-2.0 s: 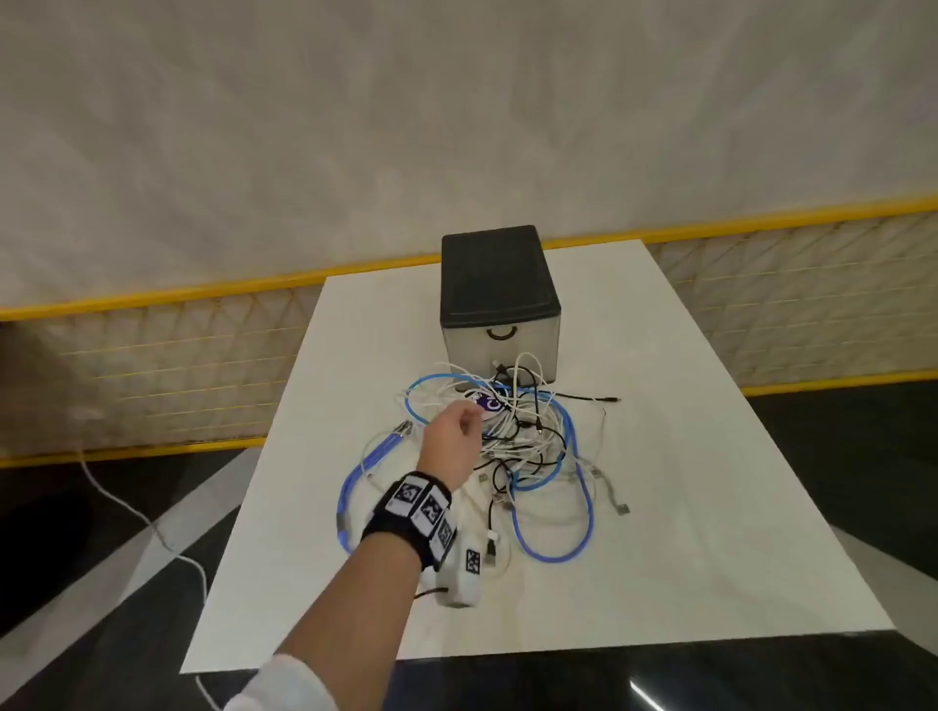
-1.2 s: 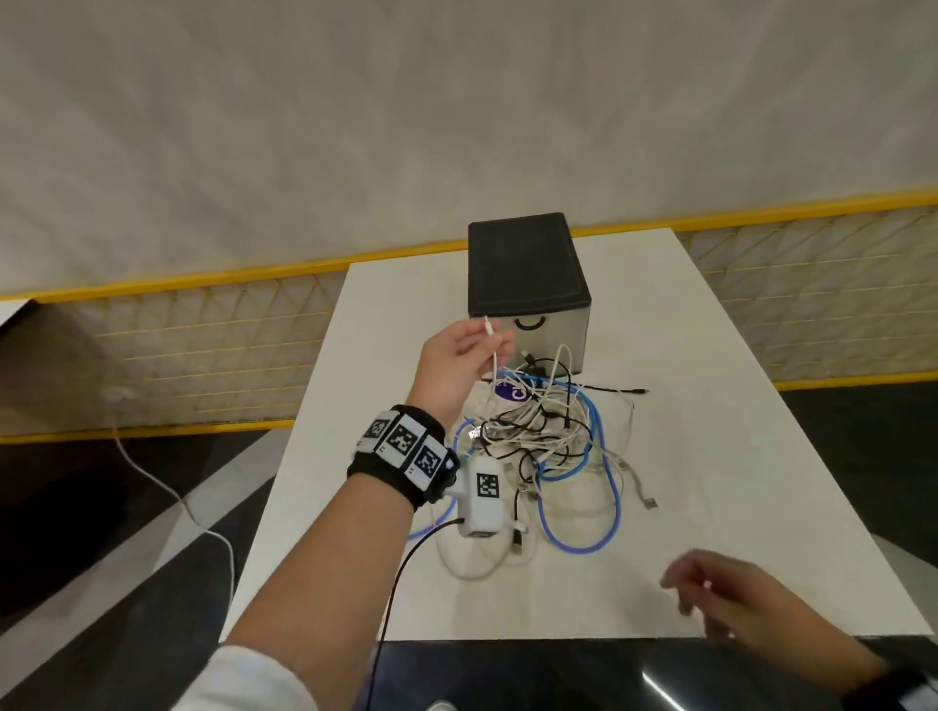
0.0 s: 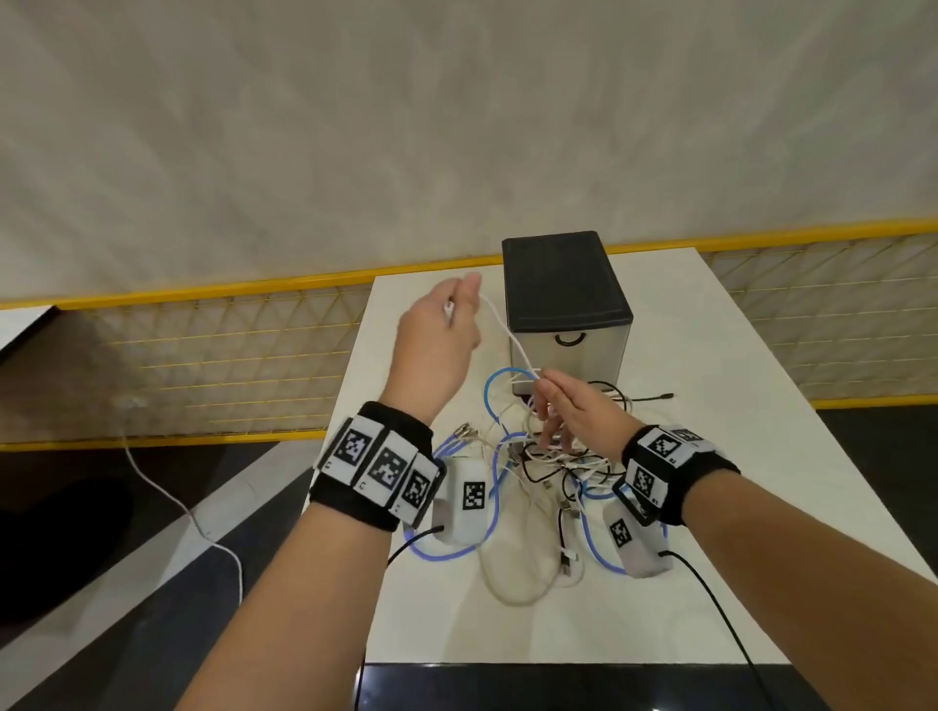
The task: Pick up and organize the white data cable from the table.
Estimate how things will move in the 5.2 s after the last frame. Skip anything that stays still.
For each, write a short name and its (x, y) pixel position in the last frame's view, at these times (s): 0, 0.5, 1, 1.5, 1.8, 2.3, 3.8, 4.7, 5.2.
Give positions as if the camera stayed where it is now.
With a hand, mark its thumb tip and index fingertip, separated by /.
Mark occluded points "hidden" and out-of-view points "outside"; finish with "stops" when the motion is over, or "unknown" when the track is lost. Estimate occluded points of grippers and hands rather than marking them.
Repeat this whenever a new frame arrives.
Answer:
white data cable: (511, 336) (524, 362) (513, 341) (521, 328) (530, 348) (527, 320) (520, 622) (479, 566) outside
left hand: (472, 270)/(482, 306) (514, 380)/(515, 347) (471, 303)/(483, 275) (481, 287)/(484, 290) (544, 332)/(528, 344) (536, 316)/(527, 324) (459, 383)/(482, 394) (431, 351)/(455, 377) (469, 389)/(494, 411)
right hand: (537, 379)/(536, 404) (535, 370)/(538, 389) (556, 362)/(549, 374) (556, 372)/(557, 395) (547, 351)/(540, 370) (543, 342)/(538, 357) (603, 698)/(605, 659) (475, 600)/(481, 626) (487, 620)/(472, 553)

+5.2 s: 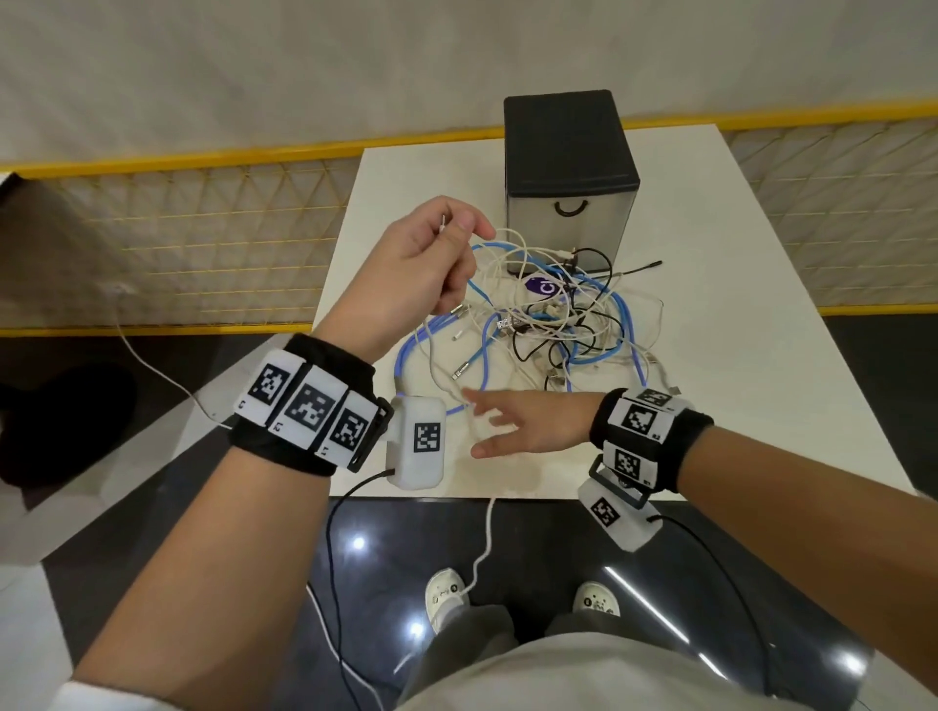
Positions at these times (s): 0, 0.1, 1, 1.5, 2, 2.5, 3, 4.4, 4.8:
white data cable: (488, 520) (474, 509) (421, 527) (415, 507) (431, 499) (432, 494) (444, 475) (396, 469) (361, 504)
off-white data cable: (503, 448) (503, 448) (485, 445) (500, 447) (485, 406) (483, 423) (448, 379) (429, 226) (474, 295)
left hand: (462, 216)/(487, 238) (475, 247)/(499, 265) (404, 291)/(425, 294) (437, 317)/(452, 318) (475, 317)/(482, 330) (476, 225)/(484, 228) (493, 283)/(487, 283) (398, 183)/(398, 215) (490, 253)/(470, 283)
right hand: (473, 451)/(462, 402) (460, 421)/(450, 358) (465, 414)/(457, 410) (490, 401)/(476, 404) (499, 268)/(482, 289) (454, 286)/(454, 294) (557, 156)/(527, 165) (525, 313)/(527, 346) (495, 271)/(494, 301)

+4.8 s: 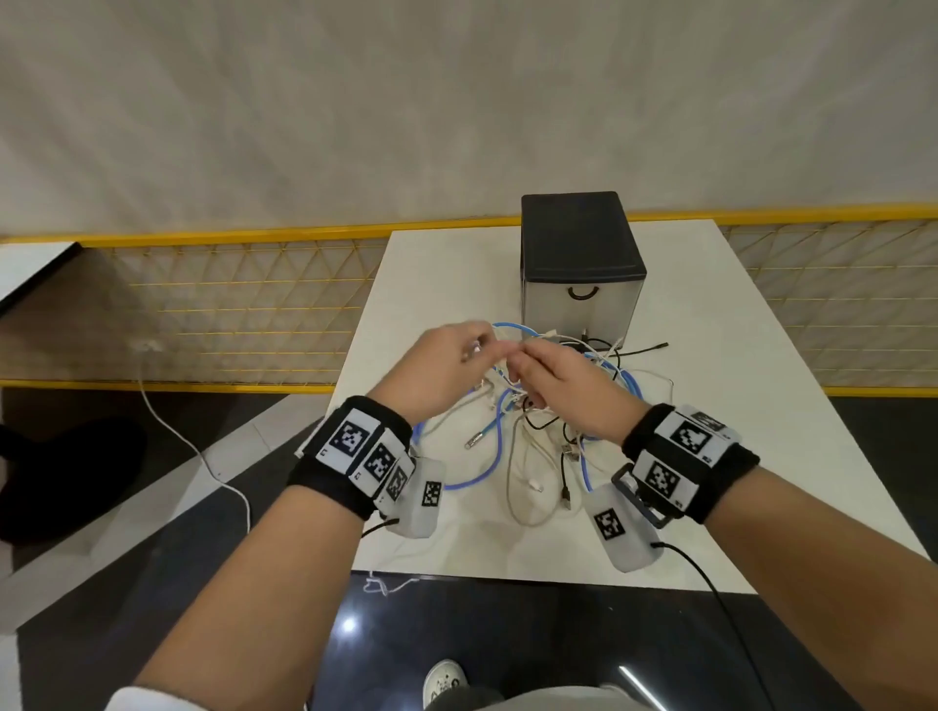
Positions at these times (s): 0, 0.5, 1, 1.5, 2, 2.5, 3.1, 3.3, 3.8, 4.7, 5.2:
white data cable: (378, 579) (438, 572) (425, 562) (430, 560) (443, 582) (450, 595) (467, 569) (470, 585) (480, 589) (492, 567) (482, 577)
off-white data cable: (495, 374) (500, 380) (502, 307) (474, 302) (485, 491) (448, 453) (449, 465) (468, 468) (494, 472) (498, 513) (483, 515)
white data cable: hidden hidden hidden (562, 502) (562, 502) (562, 502) (562, 502) (553, 473) (557, 359) (552, 327) (569, 325)
left hand: (512, 336)/(492, 363) (528, 363)/(518, 370) (473, 286)/(471, 252) (461, 297)/(458, 264) (449, 258)/(474, 283) (490, 329)/(499, 346) (454, 302)/(458, 328) (505, 340)/(508, 347) (554, 354)/(571, 343) (559, 288)/(560, 303) (570, 340)/(566, 349)
right hand: (515, 353)/(514, 380) (523, 371)/(523, 399) (531, 346)/(521, 359) (556, 259)/(534, 268) (505, 374)/(500, 396) (497, 432)/(486, 424) (557, 495)/(537, 484) (542, 493)/(546, 481) (534, 398)/(547, 368) (530, 362)/(516, 380) (568, 349)/(558, 372)

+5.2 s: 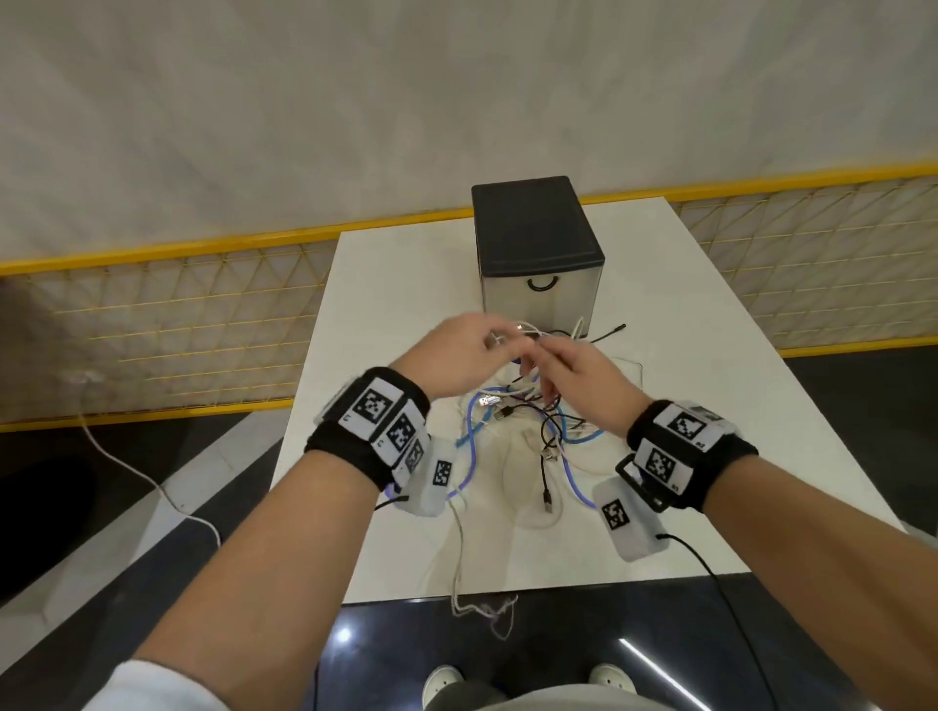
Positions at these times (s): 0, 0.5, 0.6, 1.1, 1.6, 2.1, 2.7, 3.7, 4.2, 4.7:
white data cable: (463, 604) (461, 608) (459, 606) (462, 605) (458, 612) (461, 609) (456, 610) (456, 600) (448, 621) (437, 639)
off-white data cable: (459, 535) (452, 530) (475, 529) (465, 524) (444, 537) (438, 547) (439, 548) (442, 538) (390, 420) (386, 438)
white data cable: (528, 330) (526, 314) (534, 336) (519, 309) (482, 278) (513, 293) (520, 289) (524, 304) (441, 634) (428, 539)
left hand: (532, 338)/(529, 348) (498, 287)/(504, 248) (530, 312)/(541, 312) (508, 290)/(513, 252) (464, 252)/(459, 229) (471, 225)/(462, 242) (503, 243)/(491, 258) (526, 279)/(522, 295) (440, 240)/(439, 251) (405, 236)/(423, 275)
right hand: (531, 347)/(523, 373) (548, 339)/(534, 361) (540, 323)/(524, 346) (547, 329)/(535, 354) (546, 337)/(537, 360) (555, 357)/(550, 381) (540, 334)/(531, 346) (551, 283)/(526, 293) (515, 589)/(530, 577) (452, 498)/(438, 509)

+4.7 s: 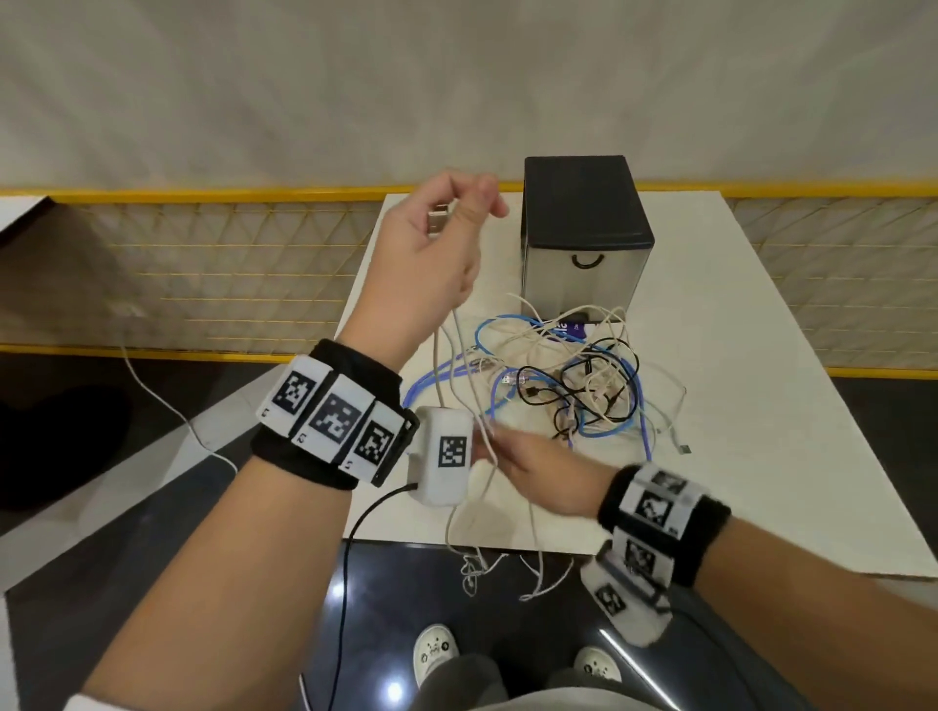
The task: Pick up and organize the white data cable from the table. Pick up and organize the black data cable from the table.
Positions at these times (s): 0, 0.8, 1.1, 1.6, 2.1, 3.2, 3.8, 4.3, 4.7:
white data cable: (467, 560) (461, 587) (483, 573) (500, 561) (506, 559) (482, 551) (495, 541) (465, 547) (497, 605)
off-white data cable: (437, 374) (445, 446) (478, 445) (491, 523) (490, 513) (482, 501) (479, 485) (451, 506) (493, 574)
white data cable: (490, 447) (506, 511) (517, 513) (556, 504) (538, 511) (530, 506) (532, 496) (493, 521) (504, 622)
black data cable: (554, 388) (545, 412) (559, 347) (560, 344) (565, 319) (488, 215) (577, 246) (564, 366) (587, 487)
left hand: (480, 179)/(493, 219) (493, 298)/(495, 320) (535, 307)/(538, 303) (544, 246)/(548, 281) (569, 268)/(566, 268) (589, 255)/(576, 278) (499, 166)/(509, 198) (494, 282)/(491, 315) (559, 400)/(562, 369)
right hand: (481, 450)/(466, 459) (539, 457)/(530, 451) (568, 368)/(558, 374) (568, 381)/(566, 400) (615, 315)/(594, 329) (611, 285)/(601, 295) (559, 300)/(524, 320) (571, 440)/(576, 491) (556, 575)/(589, 604)

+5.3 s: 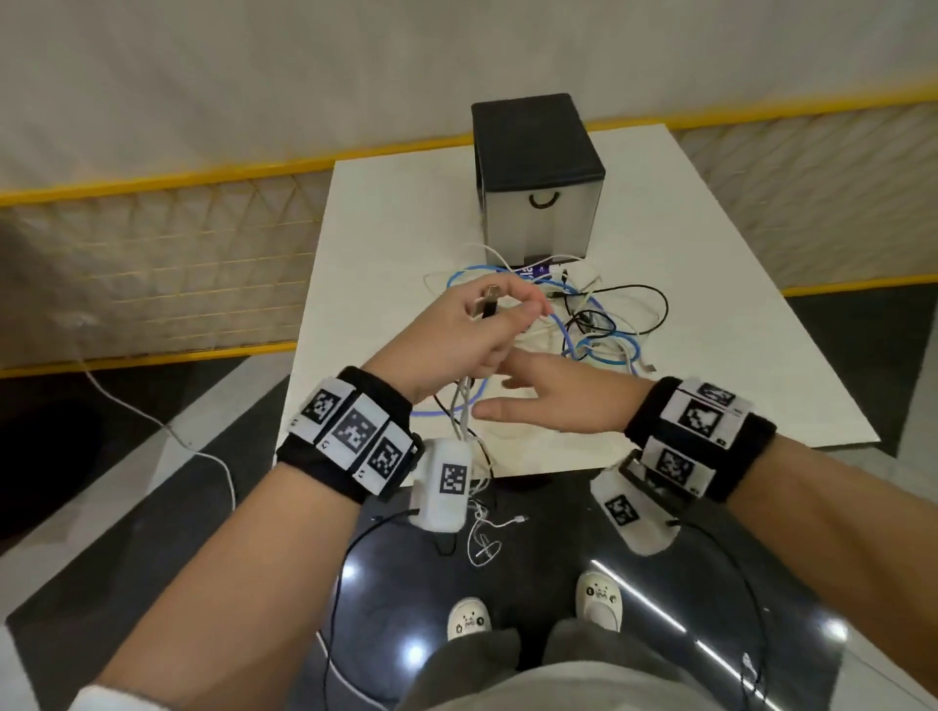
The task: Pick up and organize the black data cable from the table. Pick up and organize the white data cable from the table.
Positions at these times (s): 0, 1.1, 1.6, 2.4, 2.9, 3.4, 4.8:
white data cable: (481, 528) (468, 540) (480, 505) (492, 484) (492, 481) (477, 471) (487, 455)
off-white data cable: (460, 413) (458, 385) (435, 402) (489, 459) (482, 448) (460, 438) (478, 411)
white data cable: (471, 425) (469, 413) (459, 429) (518, 481) (519, 498) (482, 490) (499, 471)
black data cable: (481, 447) (475, 432) (474, 442) (530, 453) (508, 443) (476, 435) (496, 406)
white data cable: (564, 401) (564, 401) (559, 388) (518, 265) (537, 262) (530, 240) (545, 170)
left hand: (531, 304)/(542, 319) (443, 232)/(445, 296) (421, 238)/(428, 305) (491, 186)/(503, 217) (552, 227)/(540, 220) (511, 215)/(492, 241) (506, 124)/(486, 157)
right hand: (477, 403)/(463, 380) (456, 403)/(455, 423) (569, 408)/(563, 398) (525, 295)/(524, 313) (568, 278)/(567, 304) (607, 286)/(606, 304) (584, 211)/(582, 231)

